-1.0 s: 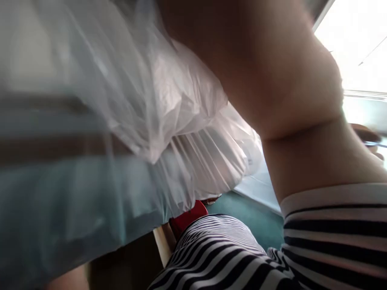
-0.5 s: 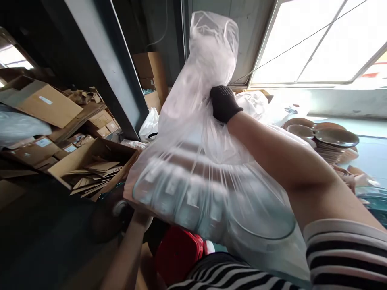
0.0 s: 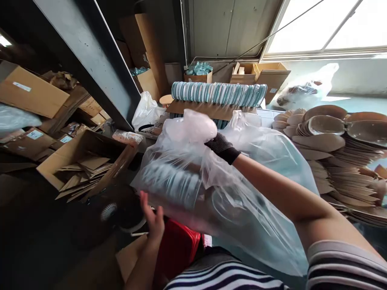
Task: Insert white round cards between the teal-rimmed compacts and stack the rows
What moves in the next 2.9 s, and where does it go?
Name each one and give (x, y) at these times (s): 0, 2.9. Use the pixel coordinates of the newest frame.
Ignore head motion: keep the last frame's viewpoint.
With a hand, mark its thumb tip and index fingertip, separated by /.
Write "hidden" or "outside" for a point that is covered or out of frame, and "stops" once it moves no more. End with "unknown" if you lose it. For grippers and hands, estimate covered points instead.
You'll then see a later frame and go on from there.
clear plastic bag of teal-rimmed compacts: (209, 185) (232, 195)
left hand: (160, 206)/(147, 196) (158, 210)/(156, 200)
right hand: (201, 140)/(201, 131) (299, 262)/(297, 251)

